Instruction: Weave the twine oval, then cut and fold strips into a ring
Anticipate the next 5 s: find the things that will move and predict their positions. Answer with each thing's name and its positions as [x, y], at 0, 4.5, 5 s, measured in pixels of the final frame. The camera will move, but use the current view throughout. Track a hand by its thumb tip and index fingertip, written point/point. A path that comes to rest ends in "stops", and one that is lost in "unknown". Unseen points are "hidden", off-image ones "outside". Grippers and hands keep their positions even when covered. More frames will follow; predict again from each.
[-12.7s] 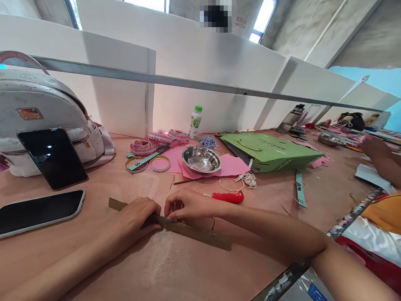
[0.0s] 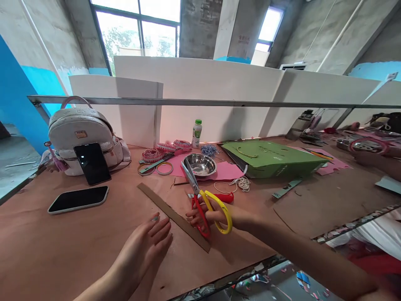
brown cardboard strip: [173, 216] [158, 168] [170, 151]
scissors with red and yellow handles: [199, 196] [200, 259] [200, 223]
left hand: [155, 222]/[161, 212] [172, 187]/[170, 198] [180, 170]/[181, 177]
right hand: [201, 221]/[196, 218] [195, 280]/[197, 280] [192, 231]/[195, 235]

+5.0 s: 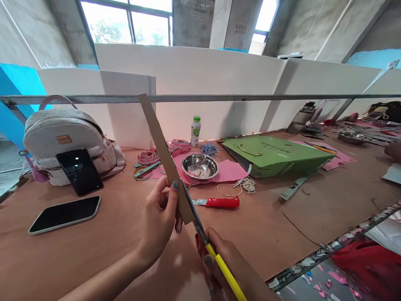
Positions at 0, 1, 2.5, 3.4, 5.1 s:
brown cardboard strip: [167, 159] [172, 167] [171, 166] [181, 179] [172, 165]
scissors with red and yellow handles: [205, 240] [203, 234] [200, 231] hidden hidden
left hand: [180, 182]/[181, 189] [185, 188]/[186, 195] [186, 190]/[186, 194] [190, 196]/[189, 206] [181, 190]/[183, 199]
right hand: [196, 254]/[199, 255] [192, 240]/[194, 241] [191, 235]/[190, 244] unknown

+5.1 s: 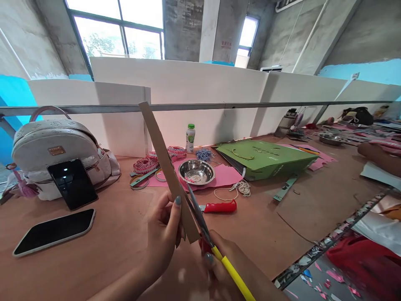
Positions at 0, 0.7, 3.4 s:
brown cardboard strip: [170, 172] [179, 184] [184, 199]
left hand: [180, 197]/[183, 205] [189, 202]/[192, 205] [183, 195]/[184, 211]

